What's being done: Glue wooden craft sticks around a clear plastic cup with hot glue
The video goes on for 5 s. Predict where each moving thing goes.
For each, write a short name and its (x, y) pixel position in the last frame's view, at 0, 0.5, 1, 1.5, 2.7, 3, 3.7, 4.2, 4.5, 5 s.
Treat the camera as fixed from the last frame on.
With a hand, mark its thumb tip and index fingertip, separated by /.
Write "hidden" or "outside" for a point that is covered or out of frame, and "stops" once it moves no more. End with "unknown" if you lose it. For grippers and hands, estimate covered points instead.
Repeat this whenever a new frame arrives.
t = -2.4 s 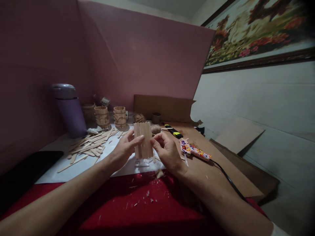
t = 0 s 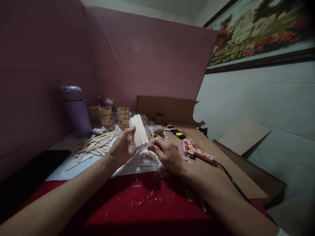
clear plastic cup partly covered with wooden craft sticks: (140, 132) (132, 133) (128, 133) (136, 141) (133, 142) (133, 153) stops
left hand: (135, 127)/(144, 127) (130, 125)/(139, 126) (129, 127)/(136, 124) (137, 135)/(146, 125) (127, 145)/(148, 123) (123, 160)/(155, 127) (119, 164)/(157, 131) (121, 166)/(156, 130) (121, 167)/(159, 132) (120, 164)/(157, 129)
right hand: (149, 145)/(153, 149) (199, 113)/(193, 120) (251, 112)/(243, 117) (148, 132)/(147, 130) (286, 117)/(273, 119) (181, 120)/(181, 122) (157, 128)/(157, 133) (174, 115)/(176, 121) (156, 129)/(157, 134) (155, 128)/(156, 137)

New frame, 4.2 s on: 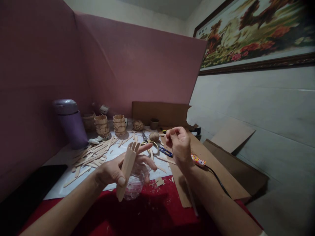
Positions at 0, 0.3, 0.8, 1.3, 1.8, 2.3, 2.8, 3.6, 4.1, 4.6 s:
clear plastic cup partly covered with wooden craft sticks: (131, 174) (131, 175) (131, 174) (131, 172) (131, 172) (132, 173) (132, 172) (132, 155) (128, 144) (126, 145)
left hand: (122, 187)/(153, 145) (122, 189)/(155, 147) (120, 186)/(153, 145) (119, 180)/(151, 144) (120, 182)/(152, 144) (123, 184)/(154, 148) (122, 183)/(152, 146) (126, 157)/(145, 135) (124, 142)/(136, 132) (120, 142)/(136, 130)
right hand: (169, 129)/(170, 133) (152, 144)/(154, 147) (151, 142)/(153, 150) (154, 142)/(151, 143) (159, 141)/(157, 143) (154, 144)/(152, 148) (155, 142)/(155, 148) (153, 148)/(154, 152) (144, 157)/(146, 154) (139, 153)/(141, 144)

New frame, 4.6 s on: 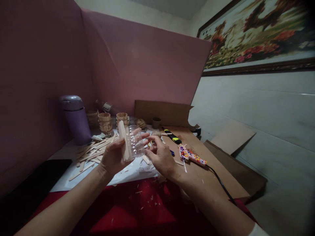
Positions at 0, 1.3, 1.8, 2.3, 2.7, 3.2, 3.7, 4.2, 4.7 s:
clear plastic cup partly covered with wooden craft sticks: (130, 142) (135, 141) (136, 144) (139, 143) (138, 142) (138, 144) (138, 146) (143, 144) (146, 149)
left hand: (125, 138)/(140, 128) (146, 151)/(132, 123) (144, 140)/(136, 132) (142, 140)/(142, 136) (140, 139)/(140, 136) (144, 140)/(138, 136) (144, 142)/(136, 135) (140, 140)/(144, 137) (143, 140)/(147, 135)
right hand: (143, 150)/(145, 142) (202, 123)/(197, 133) (144, 149)/(147, 158) (148, 148)/(150, 156) (156, 144)/(157, 150) (145, 155)/(150, 147) (152, 148)/(152, 147) (156, 144)/(146, 151) (154, 146)/(142, 147)

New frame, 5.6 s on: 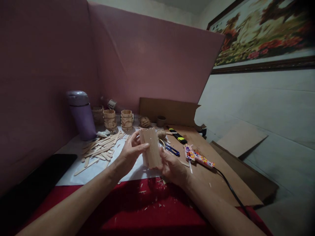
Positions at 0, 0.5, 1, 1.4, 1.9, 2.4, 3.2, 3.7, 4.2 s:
clear plastic cup partly covered with wooden craft sticks: (151, 148) (158, 152) (160, 165) (159, 166) (159, 165) (159, 165) (160, 163) (150, 146) (147, 143)
left hand: (150, 144)/(148, 131) (161, 169)/(153, 128) (168, 176)/(161, 135) (164, 173)/(162, 137) (165, 175)/(160, 136) (164, 172)/(160, 135) (162, 174)/(156, 135) (159, 152)/(152, 137) (149, 140)/(153, 144)
right hand: (159, 146)/(146, 146) (168, 159)/(155, 140) (170, 164)/(158, 138) (170, 164)/(157, 140) (169, 165)/(157, 141) (170, 165)/(157, 142) (169, 164)/(158, 141) (162, 150)/(148, 145) (157, 150)/(149, 154)

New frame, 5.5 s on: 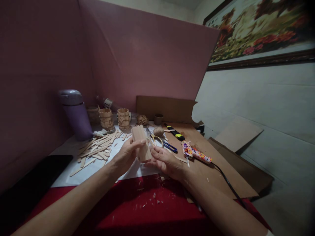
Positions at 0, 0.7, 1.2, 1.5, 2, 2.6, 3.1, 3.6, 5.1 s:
clear plastic cup partly covered with wooden craft sticks: (142, 143) (145, 141) (146, 141) (146, 140) (153, 133) (145, 139) (144, 141) (137, 137) (145, 144)
left hand: (148, 140)/(145, 138) (145, 136)/(149, 139) (148, 141)/(149, 138) (148, 139)/(150, 137) (136, 130)/(129, 144) (157, 145)/(146, 133) (160, 153)/(153, 140) (149, 144)/(141, 130) (155, 157)/(153, 143)
right hand: (150, 150)/(144, 150) (152, 149)/(145, 148) (153, 148)/(144, 147) (153, 148)/(145, 147) (161, 141)/(151, 143) (147, 153)/(155, 143) (153, 154)/(159, 144) (162, 146)/(161, 141) (163, 138)/(163, 140)

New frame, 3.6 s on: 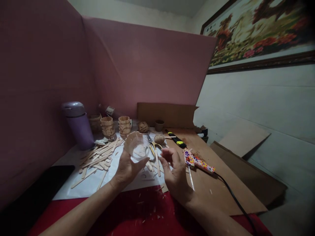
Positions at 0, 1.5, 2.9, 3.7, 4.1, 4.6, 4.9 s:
clear plastic cup partly covered with wooden craft sticks: (137, 147) (145, 155) (155, 171) (154, 179) stops
left hand: (149, 154)/(141, 139) (155, 168)/(153, 153) (149, 199)/(165, 180) (149, 208)/(164, 188) (148, 208)/(165, 187) (147, 201)/(162, 187) (149, 201)/(161, 189)
right hand: (163, 157)/(161, 152) (163, 148)/(164, 150) (168, 150)/(162, 144) (161, 171)/(155, 153) (157, 170)/(154, 153) (160, 161)/(159, 150) (161, 162)/(160, 150)

